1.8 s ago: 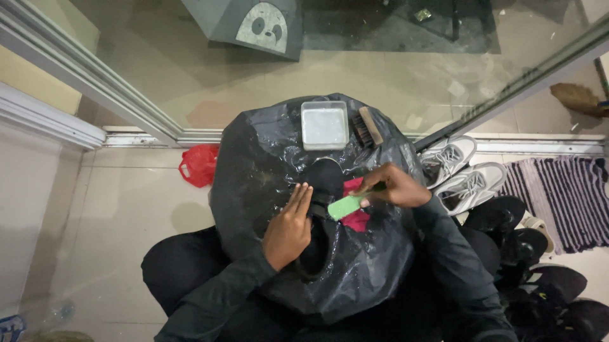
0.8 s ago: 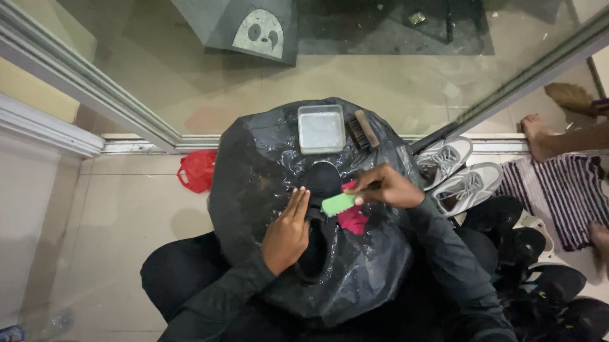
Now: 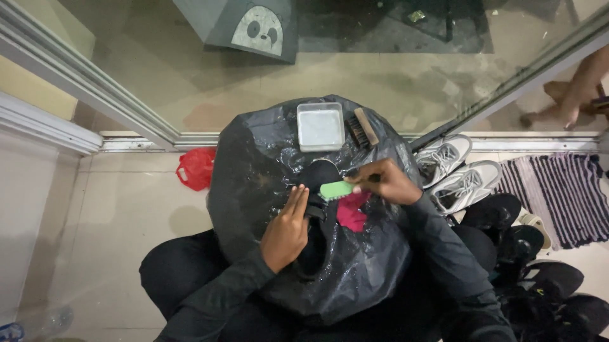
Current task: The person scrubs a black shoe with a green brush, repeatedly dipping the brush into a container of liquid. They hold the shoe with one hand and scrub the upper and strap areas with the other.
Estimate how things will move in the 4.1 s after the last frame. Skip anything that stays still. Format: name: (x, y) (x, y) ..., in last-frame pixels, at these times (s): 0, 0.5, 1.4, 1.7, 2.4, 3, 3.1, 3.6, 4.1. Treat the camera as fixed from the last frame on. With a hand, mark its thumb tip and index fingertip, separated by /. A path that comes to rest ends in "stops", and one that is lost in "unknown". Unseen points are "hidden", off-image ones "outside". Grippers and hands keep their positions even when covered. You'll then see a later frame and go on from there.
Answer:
green scrub brush: (345, 188) (347, 187) (347, 180) (348, 171) (347, 175) (351, 172) (352, 169) (351, 169) (360, 148)
right hand: (350, 191)/(347, 186) (353, 188)/(357, 188) (359, 181)/(352, 173) (356, 176)/(354, 171) (360, 175)/(354, 175) (365, 173)/(363, 179) (363, 168)/(365, 176) (366, 171)/(364, 173) (368, 156)/(373, 158)

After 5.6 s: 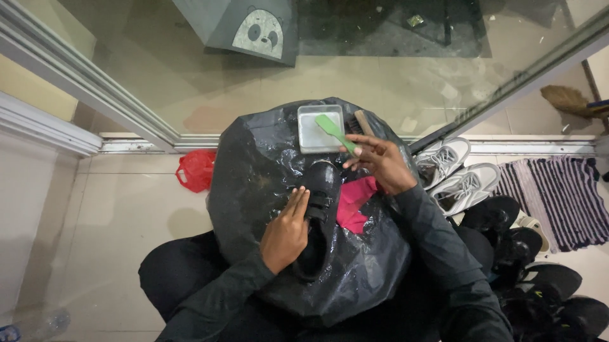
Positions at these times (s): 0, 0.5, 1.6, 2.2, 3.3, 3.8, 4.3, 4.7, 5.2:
green scrub brush: (337, 134) (337, 133) (335, 138) (331, 135) (336, 142) (338, 138) (341, 141) (359, 166) (360, 175)
right hand: (355, 152)/(347, 137) (351, 155)/(343, 145) (354, 156)/(346, 147) (353, 160)/(347, 146) (362, 153)/(356, 142) (364, 153)/(360, 143) (361, 163)/(355, 142) (369, 168)/(369, 173) (370, 170)/(369, 173)

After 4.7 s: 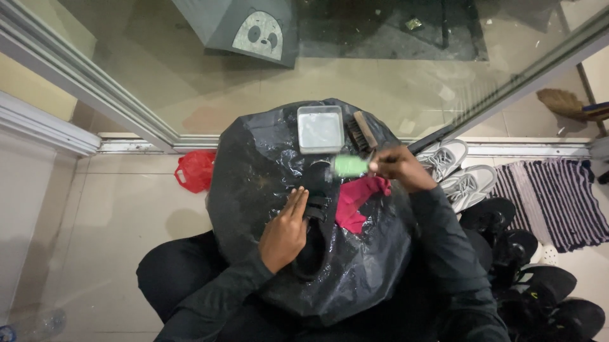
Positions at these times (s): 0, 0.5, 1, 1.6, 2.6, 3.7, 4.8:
green scrub brush: (359, 166) (359, 175) (358, 175) (358, 173) (360, 170) (355, 182) (345, 183)
black strap shoe with white sole: (314, 218) (313, 218) (314, 218) (314, 218) (314, 217) (313, 216) (306, 205)
left hand: (304, 220)/(307, 190) (302, 219)/(307, 189) (302, 220)/(307, 190) (303, 219)/(307, 189) (304, 219)/(306, 190) (308, 217)/(303, 184) (289, 200)/(293, 173)
right hand: (368, 168)/(368, 174) (370, 170)/(368, 174) (371, 171)/(367, 173) (370, 173)/(368, 175) (371, 166)/(371, 170) (365, 179)/(368, 183) (354, 181)/(356, 182)

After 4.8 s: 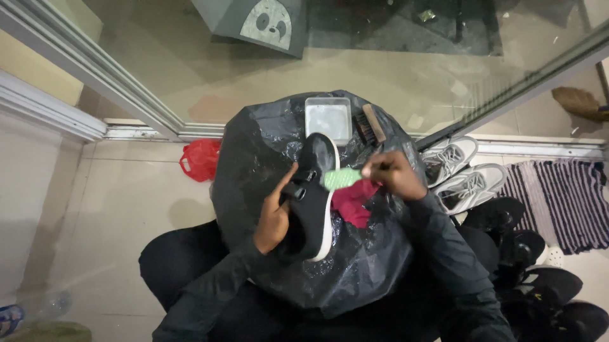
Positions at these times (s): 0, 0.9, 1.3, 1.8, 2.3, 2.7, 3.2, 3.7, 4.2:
green scrub brush: (350, 177) (345, 177) (354, 160) (345, 176) (338, 189) (358, 125) (340, 122) (338, 128) (345, 119)
black strap shoe with white sole: (310, 198) (308, 183) (308, 183) (312, 184) (314, 185) (301, 179) (290, 172) stops
left hand: (293, 193)/(298, 165) (293, 176)/(297, 152) (296, 178)/(301, 153) (296, 179)/(299, 151) (294, 188)/(301, 150) (281, 182)/(282, 147) (269, 172)/(268, 140) stops
right hand: (360, 175)/(362, 176) (359, 173)/(357, 175) (362, 164)/(362, 171) (357, 172)/(356, 173) (347, 183)/(349, 183) (376, 145)/(371, 130) (357, 135)/(353, 122) (352, 136)/(346, 127) (362, 135)/(358, 120)

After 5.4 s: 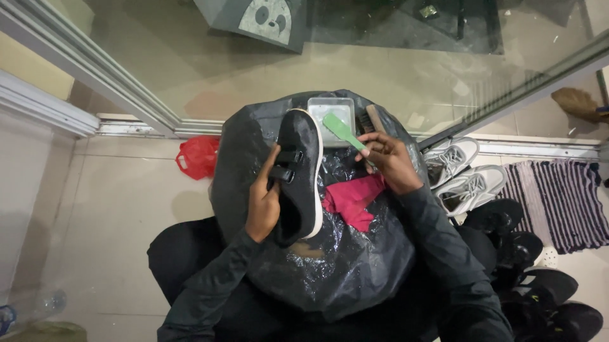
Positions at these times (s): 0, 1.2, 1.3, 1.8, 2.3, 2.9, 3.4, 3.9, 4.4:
green scrub brush: (346, 135) (346, 171) (343, 176) (348, 180) (341, 206) (348, 196) (362, 174) (377, 159) (353, 124)
black strap shoe with white sole: (298, 177) (311, 184) (312, 183) (310, 184) (305, 181) (308, 181) (315, 187) (320, 194) (303, 180)
left hand: (276, 174)/(278, 143) (290, 184)/(294, 149) (291, 182)/(294, 149) (293, 178)/(297, 150) (291, 173)/(292, 148) (295, 177)/(298, 150) (302, 183)/(307, 158) (308, 188)/(317, 165) (283, 177)/(293, 148)
right hand: (361, 153)/(359, 138) (357, 164)/(359, 165) (354, 171)/(355, 171) (359, 169)/(361, 172) (350, 191)/(349, 193) (390, 196)/(359, 181) (379, 162)/(374, 167) (389, 152)/(390, 153) (373, 139)/(368, 127)

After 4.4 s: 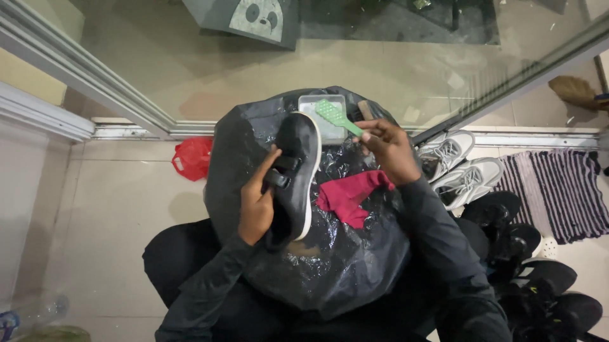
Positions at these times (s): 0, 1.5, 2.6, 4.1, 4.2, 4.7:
green scrub brush: (343, 122) (319, 132) (328, 118) (327, 121) (327, 125) (334, 128)
black strap shoe with white sole: (293, 181) (275, 173) stops
left hand: (273, 179)/(281, 149) (252, 180)/(257, 141) (254, 175)/(258, 143) stops
right hand: (363, 136)/(357, 124) (333, 143)/(324, 133) (353, 124)/(346, 118) (338, 129)/(338, 123) (339, 128)/(336, 123) (356, 117)/(350, 112)

